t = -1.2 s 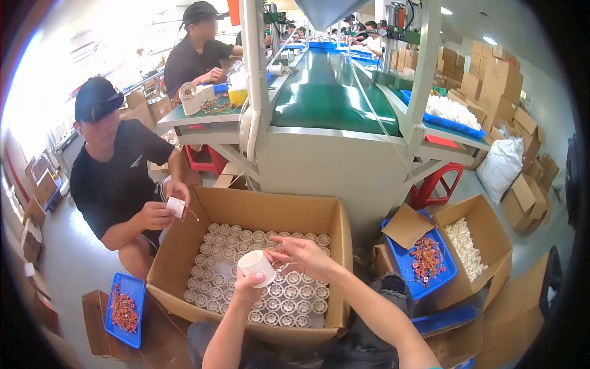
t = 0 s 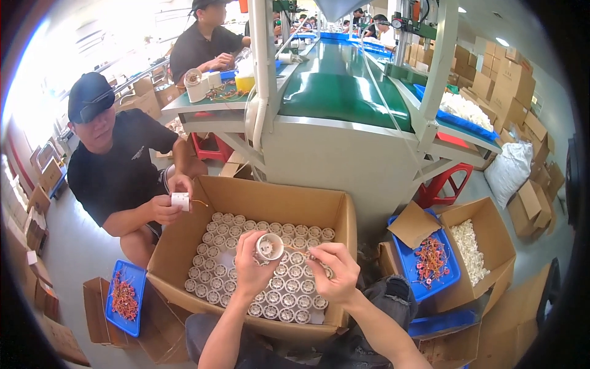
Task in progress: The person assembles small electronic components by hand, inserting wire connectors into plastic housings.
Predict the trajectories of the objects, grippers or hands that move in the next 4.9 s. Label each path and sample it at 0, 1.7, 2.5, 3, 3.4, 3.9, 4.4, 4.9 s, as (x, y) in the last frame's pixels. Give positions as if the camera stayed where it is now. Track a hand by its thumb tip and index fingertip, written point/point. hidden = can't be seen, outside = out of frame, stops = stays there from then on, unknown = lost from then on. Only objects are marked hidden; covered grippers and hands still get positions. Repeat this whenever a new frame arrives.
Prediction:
white cylindrical plastic housing: (269, 248) (287, 271) (288, 272) (285, 247) (294, 83) (303, 84) (299, 75) (299, 75)
orange wire connector with red ring: (299, 252) (292, 271) (289, 256) (288, 247) (305, 106) (304, 95) (302, 84) (302, 84)
left hand: (281, 254)/(265, 233) (297, 273)/(293, 258) (297, 273)/(294, 261) (298, 253)/(289, 231) (311, 89)/(295, 69) (312, 98)/(303, 77) (314, 290)/(318, 277) (312, 314)/(322, 303)
right hand: (309, 261)/(312, 251) (289, 276)/(288, 268) (290, 275)/(286, 269) (299, 257)/(300, 246) (298, 259)/(298, 246) (305, 242)/(306, 230) (338, 223)/(339, 212) (326, 227)/(329, 213)

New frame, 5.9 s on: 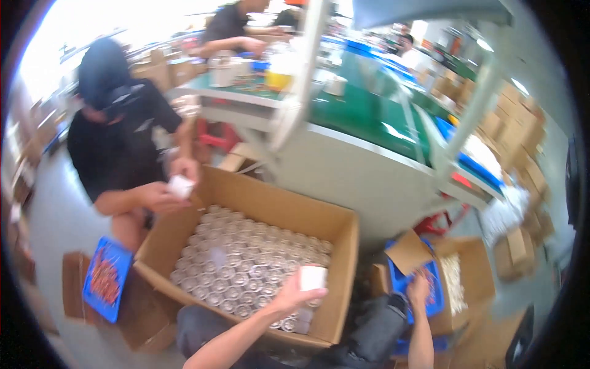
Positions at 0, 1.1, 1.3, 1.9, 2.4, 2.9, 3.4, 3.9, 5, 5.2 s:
white cylindrical plastic housing: (313, 279) (306, 278) (297, 272) (276, 261) (282, 269) (296, 278) (303, 283) (299, 281) (291, 279) (292, 280)
orange wire connector with red ring: hidden (319, 256) (319, 256) (326, 279) (304, 281) (302, 277) hidden hidden hidden hidden
left hand: (325, 291)/(320, 271) (311, 290)/(307, 268) (299, 284)/(297, 260) (290, 266)/(277, 245) (291, 270)/(285, 253) (303, 281)/(301, 261) (304, 285)/(306, 269) (304, 281)/(304, 266) (301, 278)/(299, 267) (300, 279)/(299, 270)
right hand: (418, 284)/(417, 274) (326, 257)/(322, 248) (326, 258)/(325, 248) (334, 283)/(339, 272) (316, 286)/(319, 277) (306, 283)/(308, 274) (302, 287)/(302, 277) (299, 282)/(297, 274) stops

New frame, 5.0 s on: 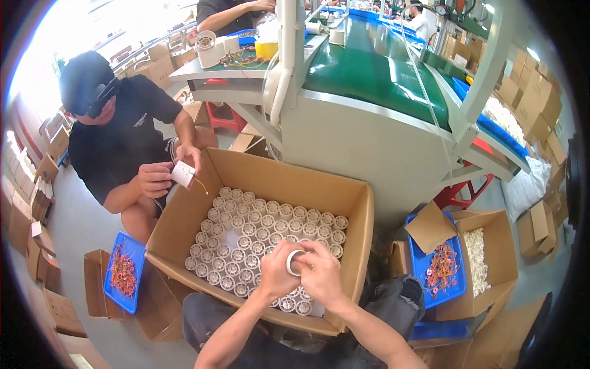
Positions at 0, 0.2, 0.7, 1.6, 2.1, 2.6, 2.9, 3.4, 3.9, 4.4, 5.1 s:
white cylindrical plastic housing: (295, 263) (297, 264) (297, 260) (294, 260) (299, 258) (291, 227) (337, 88) (336, 53) (339, 51) (343, 48) (343, 48)
orange wire connector with red ring: hidden hidden hidden hidden (299, 258) (290, 229) (328, 89) (336, 79) (344, 69) (351, 60) (351, 60)
left hand: (306, 262)/(302, 250) (305, 263)/(303, 253) (308, 262)/(306, 248) (308, 261)/(302, 247) (314, 262)/(305, 245) (312, 236)/(287, 207) (345, 101)/(322, 80) (340, 58)/(319, 39) (351, 213)/(354, 204) (335, 284)/(337, 278) (308, 263)/(293, 239)
right hand: (297, 265)/(295, 259) (301, 266)/(297, 259) (300, 262)/(299, 255) (298, 262)/(296, 256) (330, 251)/(336, 235) (329, 253)/(370, 220) (331, 244)/(361, 210) (319, 247)/(339, 211) (359, 223)/(380, 197) (345, 222)/(364, 197) (395, 213)/(418, 188)

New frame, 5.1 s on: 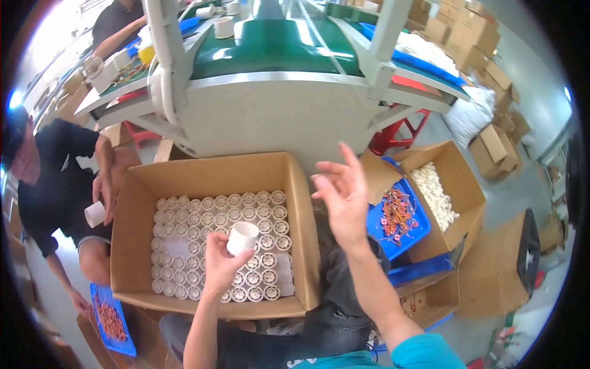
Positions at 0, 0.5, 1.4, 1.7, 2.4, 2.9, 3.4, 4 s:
white cylindrical plastic housing: (242, 238) (249, 253) (252, 256) (240, 267) (226, 271) (226, 246) (228, 247) (245, 254)
orange wire connector with red ring: hidden hidden (398, 203) (261, 237) (254, 238) (252, 237) (241, 242) (249, 249)
left hand: (256, 250)/(234, 230) (261, 261)/(260, 239) (274, 264)/(269, 243) (261, 278)/(253, 229) (245, 291)/(240, 273) (245, 248)/(226, 227) (244, 245)/(224, 229) (252, 252)/(244, 238)
right hand: (324, 179)/(346, 147) (391, 224)/(392, 219) (401, 204)/(398, 198) (273, 241)/(266, 231) (267, 230)/(259, 219) (279, 228)/(280, 217) (257, 244)/(255, 236) (249, 260)/(243, 251)

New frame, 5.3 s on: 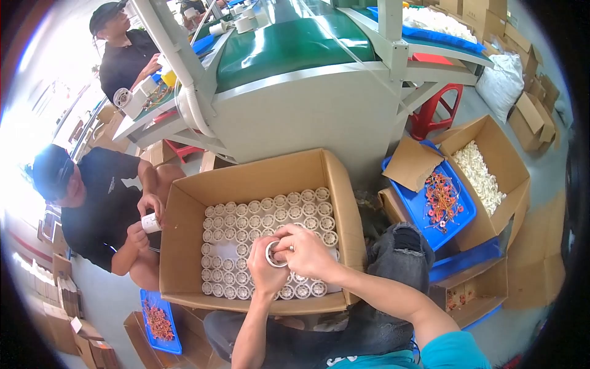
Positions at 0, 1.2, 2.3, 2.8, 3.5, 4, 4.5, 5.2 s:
white cylindrical plastic housing: (277, 254) (233, 52) (236, 35) stops
white cylindrical plastic housing: hidden hidden hidden (312, 233) (297, 249) (308, 265) (284, 247) (265, 242)
orange wire connector with red ring: hidden hidden hidden hidden (452, 219) (306, 236) (293, 219) (286, 225)
left hand: (284, 250)/(276, 239) (250, 65)/(226, 44) (330, 243)/(333, 234) (318, 248)/(298, 228) (316, 257)/(304, 238) (309, 264)/(305, 250) (287, 254)/(279, 236) (281, 241)/(257, 226)
right hand: (278, 258)/(275, 253) (294, 224)/(291, 203) (321, 186)/(322, 169) (394, 161)/(394, 145) (452, 222)/(451, 219) (312, 232)/(312, 231) (294, 219)/(289, 210) (304, 218)/(298, 205)

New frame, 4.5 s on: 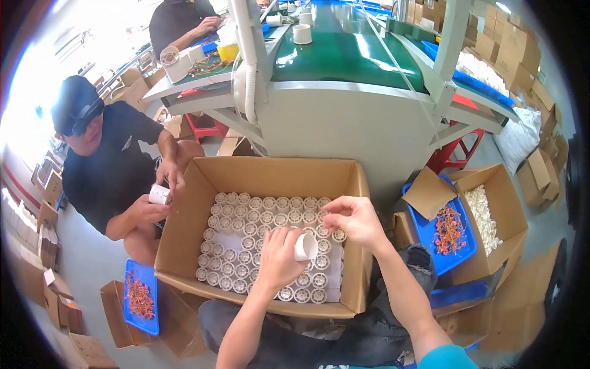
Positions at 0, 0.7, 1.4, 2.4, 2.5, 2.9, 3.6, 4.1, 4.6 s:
white cylindrical plastic housing: (305, 247) (288, 239) hidden (294, 244) (295, 246) (299, 248) (301, 250) (298, 256) (297, 249)
orange wire connector with red ring: (322, 221) (324, 225) (305, 234) (301, 243) hidden hidden hidden hidden hidden
left hand: (305, 255)/(304, 235) (304, 241)/(286, 222) unknown
right hand: (323, 222)/(320, 212) (340, 222)/(341, 208) (324, 236)/(321, 225) (309, 250)/(306, 240) (306, 253)/(302, 243) (306, 253)/(302, 244) (305, 256)/(301, 249) (302, 260)/(298, 252) (304, 255)/(299, 246)

